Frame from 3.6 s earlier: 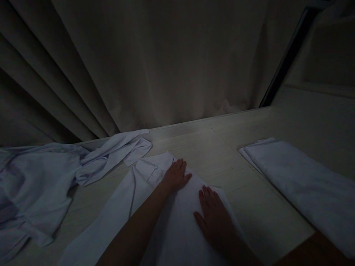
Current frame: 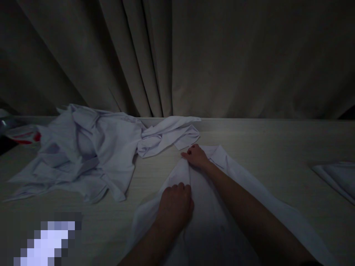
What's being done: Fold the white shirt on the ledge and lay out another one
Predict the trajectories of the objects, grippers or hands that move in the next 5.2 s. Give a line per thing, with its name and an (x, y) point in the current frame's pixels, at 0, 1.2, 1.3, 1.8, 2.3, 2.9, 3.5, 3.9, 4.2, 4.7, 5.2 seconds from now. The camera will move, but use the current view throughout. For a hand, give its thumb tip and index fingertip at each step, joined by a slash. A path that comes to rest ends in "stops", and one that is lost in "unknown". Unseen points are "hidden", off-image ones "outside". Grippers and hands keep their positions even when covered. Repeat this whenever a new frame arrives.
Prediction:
white button-up shirt: (211, 225) (214, 234) (215, 234) (217, 235) (215, 238) (214, 238) (211, 243) (207, 235) (210, 237) (211, 230) (211, 228)
left hand: (188, 197)/(187, 196) (172, 245)/(164, 246) (184, 256)/(178, 258) outside (146, 206)/(142, 212) (143, 216)/(143, 206) (162, 251)/(157, 213) (163, 249)/(157, 211) (163, 250)/(158, 212) (187, 169)/(186, 157) (200, 170)/(200, 160)
right hand: (182, 153)/(187, 156) (186, 155)/(186, 153) (186, 156)/(186, 153) (186, 155)/(187, 153) (186, 155)/(186, 153) (186, 153)/(185, 148) (164, 176)/(172, 160) (171, 162)/(178, 151) (182, 165)/(183, 153) (196, 156)/(194, 147) (196, 155)/(194, 156)

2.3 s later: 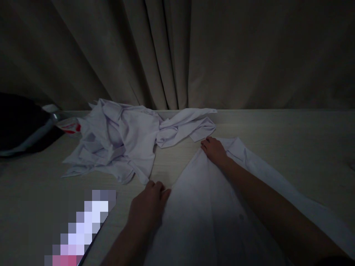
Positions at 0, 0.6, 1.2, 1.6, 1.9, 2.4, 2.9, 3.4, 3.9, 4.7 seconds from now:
white button-up shirt: (232, 222) (232, 221) (229, 225) (225, 218) (228, 220) (228, 215) (228, 214) (231, 217) (234, 225) (225, 231)
left hand: (169, 188)/(164, 192) (167, 196)/(166, 187) (184, 226)/(178, 195) (184, 225)/(178, 193) (184, 225)/(179, 194) (204, 158)/(203, 147) (217, 160)/(216, 151) (215, 170)/(210, 158) (178, 213)/(176, 194) (159, 201)/(158, 205)
right hand: (202, 145)/(202, 143) (202, 144)/(202, 139) (182, 164)/(188, 149) (188, 151)/(194, 141) (199, 155)/(199, 143) (212, 147)/(211, 138) (212, 146)/(210, 146) (210, 150)/(209, 151) (204, 153)/(204, 155) (193, 155)/(192, 155)

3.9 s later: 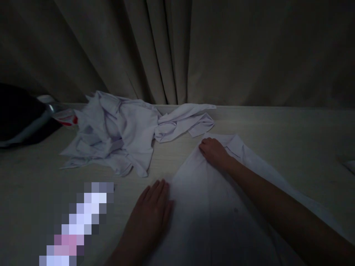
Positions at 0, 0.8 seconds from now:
white button-up shirt: (229, 218) (219, 223)
left hand: (175, 206)/(173, 187) (156, 194)/(155, 198)
right hand: (202, 149)/(202, 151) (191, 151)/(190, 151)

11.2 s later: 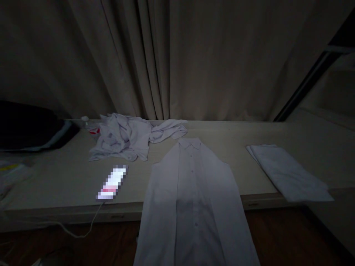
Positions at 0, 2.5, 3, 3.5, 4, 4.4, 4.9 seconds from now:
white button-up shirt: hidden hidden hidden (196, 187) (192, 164) (187, 168) (187, 162)

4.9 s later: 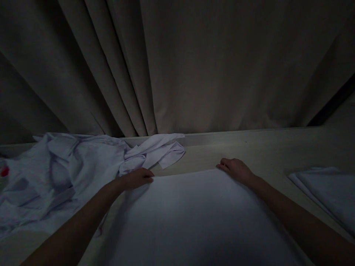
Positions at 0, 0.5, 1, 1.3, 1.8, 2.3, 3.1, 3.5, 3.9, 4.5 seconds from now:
white button-up shirt: (191, 222) (191, 220) (188, 225) (191, 228) (191, 231) (191, 233) (192, 252) (199, 255) (199, 259) outside
left hand: (154, 180)/(152, 183) (155, 178)/(153, 182) (149, 183)/(148, 178) (158, 205)/(155, 188) (170, 196)/(164, 180) (167, 195)/(160, 182) (124, 234)/(117, 210) outside outside outside
right hand: (218, 166)/(222, 169) (217, 169)/(220, 175) (218, 169)/(220, 169) (213, 184)/(213, 178) (202, 191)/(202, 177) (206, 189)/(207, 174) (244, 205)/(243, 186) outside outside outside

